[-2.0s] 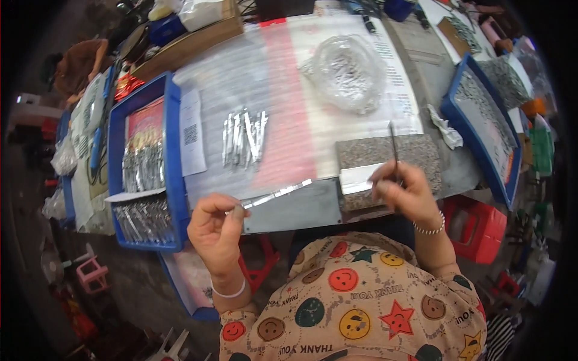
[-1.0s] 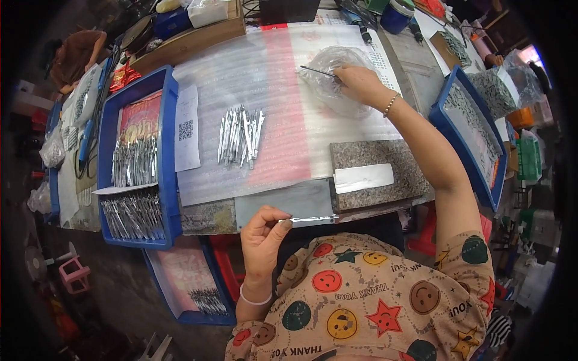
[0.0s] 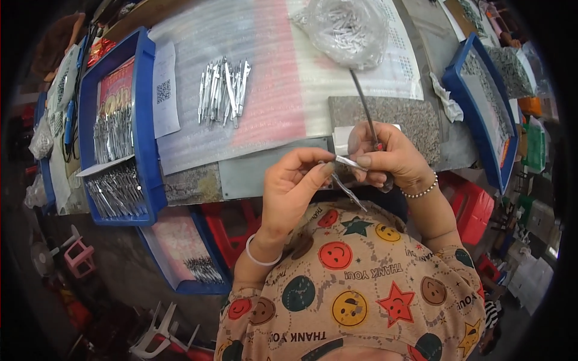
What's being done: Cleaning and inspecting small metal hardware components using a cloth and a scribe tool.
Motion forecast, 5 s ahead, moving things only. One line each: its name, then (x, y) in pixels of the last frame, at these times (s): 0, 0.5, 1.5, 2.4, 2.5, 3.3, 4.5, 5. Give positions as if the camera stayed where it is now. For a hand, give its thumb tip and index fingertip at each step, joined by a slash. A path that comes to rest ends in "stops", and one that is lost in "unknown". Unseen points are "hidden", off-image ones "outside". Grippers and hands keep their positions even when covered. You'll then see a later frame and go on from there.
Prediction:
dark scribe tool with rounded handle: (371, 128) (377, 138) (344, 215) (419, 152) (425, 156) (379, 167) (376, 166) (412, 145)
long silver metal strip: (345, 190) (349, 194) (340, 185) (361, 149) (360, 149) hidden hidden (352, 148)
small silver metal sleeve: (350, 162) (343, 170) (333, 177) hidden hidden hidden hidden hidden
left hand: (324, 168)/(326, 157) (326, 168)/(327, 159) (318, 164)/(322, 159) (344, 152)/(345, 147) (344, 152)/(345, 148) (334, 154)/(334, 147) (332, 157)/(334, 151) (334, 149)/(334, 143)
right hand: (359, 158)/(353, 148) (355, 177)/(352, 169) (352, 202)/(346, 184) (406, 146)/(392, 135) (408, 146)/(394, 134) (353, 155)/(347, 146) (350, 158)/(349, 152) (391, 136)/(377, 136)

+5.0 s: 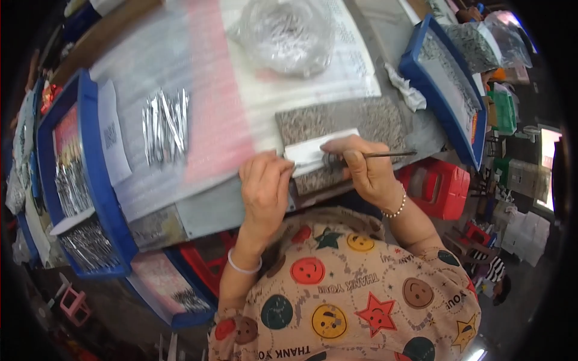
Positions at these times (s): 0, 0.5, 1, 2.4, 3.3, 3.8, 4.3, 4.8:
dark scribe tool with rounded handle: (370, 155) (384, 161) (383, 168) (400, 180) (395, 160) (387, 163) (365, 175) (360, 177)
long silver metal strip: (307, 166) (306, 169) (310, 165) (313, 167) (314, 165) (274, 162) (160, 135) hidden
left hand: (289, 170)/(287, 165) (283, 177)/(281, 173) (284, 173)/(284, 168) (285, 176)/(286, 172) (286, 176)/(285, 173) (254, 177)/(253, 176) (155, 152)/(153, 153) (184, 151)/(185, 156)
right hand: (345, 151)/(331, 151) (367, 155)/(347, 158) (371, 159)/(347, 159) (373, 163)/(355, 155) (387, 156)/(364, 166) (372, 165)/(360, 173) (343, 184)/(336, 187) (340, 187)/(333, 186)

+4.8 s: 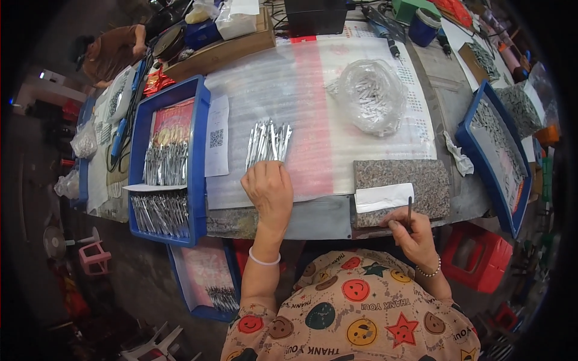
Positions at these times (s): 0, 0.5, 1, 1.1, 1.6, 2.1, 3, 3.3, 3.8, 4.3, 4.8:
dark scribe tool with rounded handle: (409, 219) (390, 227) (383, 230) (372, 230) (352, 244) (333, 247) (335, 245) (344, 241) (358, 233) (434, 174) (435, 165)
long silver metal strip: hidden hidden hidden hidden hidden hidden (172, 152) (253, 189) (294, 223) (299, 239) (306, 245)
left hand: (280, 166)/(280, 169) (288, 172)/(286, 163) (204, 197)/(200, 188) (164, 188)/(162, 183) (174, 161)/(172, 162) (174, 166)/(172, 162) (173, 161)/(173, 158) (246, 206)/(241, 203) (279, 226)/(284, 216) (285, 233)/(294, 228) (290, 235)/(297, 227)
right hand: (392, 224)/(387, 222) (379, 233)/(378, 228) (369, 239)/(369, 234) (361, 241)/(361, 235) (345, 255)/(344, 246) (335, 259)/(336, 248) (338, 258)/(342, 248) (344, 256)/(345, 246) (357, 248)/(356, 241) (415, 177)/(410, 176) (416, 166)/(411, 164)

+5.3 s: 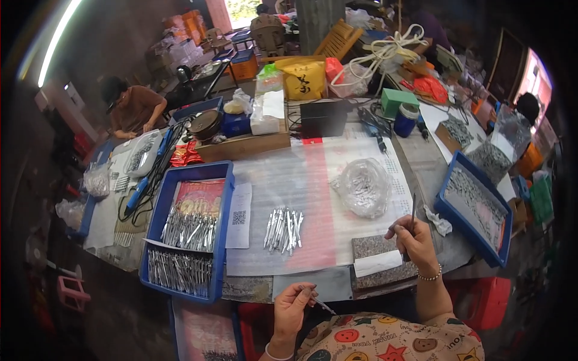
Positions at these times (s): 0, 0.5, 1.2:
dark scribe tool with rounded handle: (412, 226) (401, 227) (365, 185)
right hand: (397, 229)/(393, 231) (387, 228)/(384, 232) (369, 197)/(370, 193)

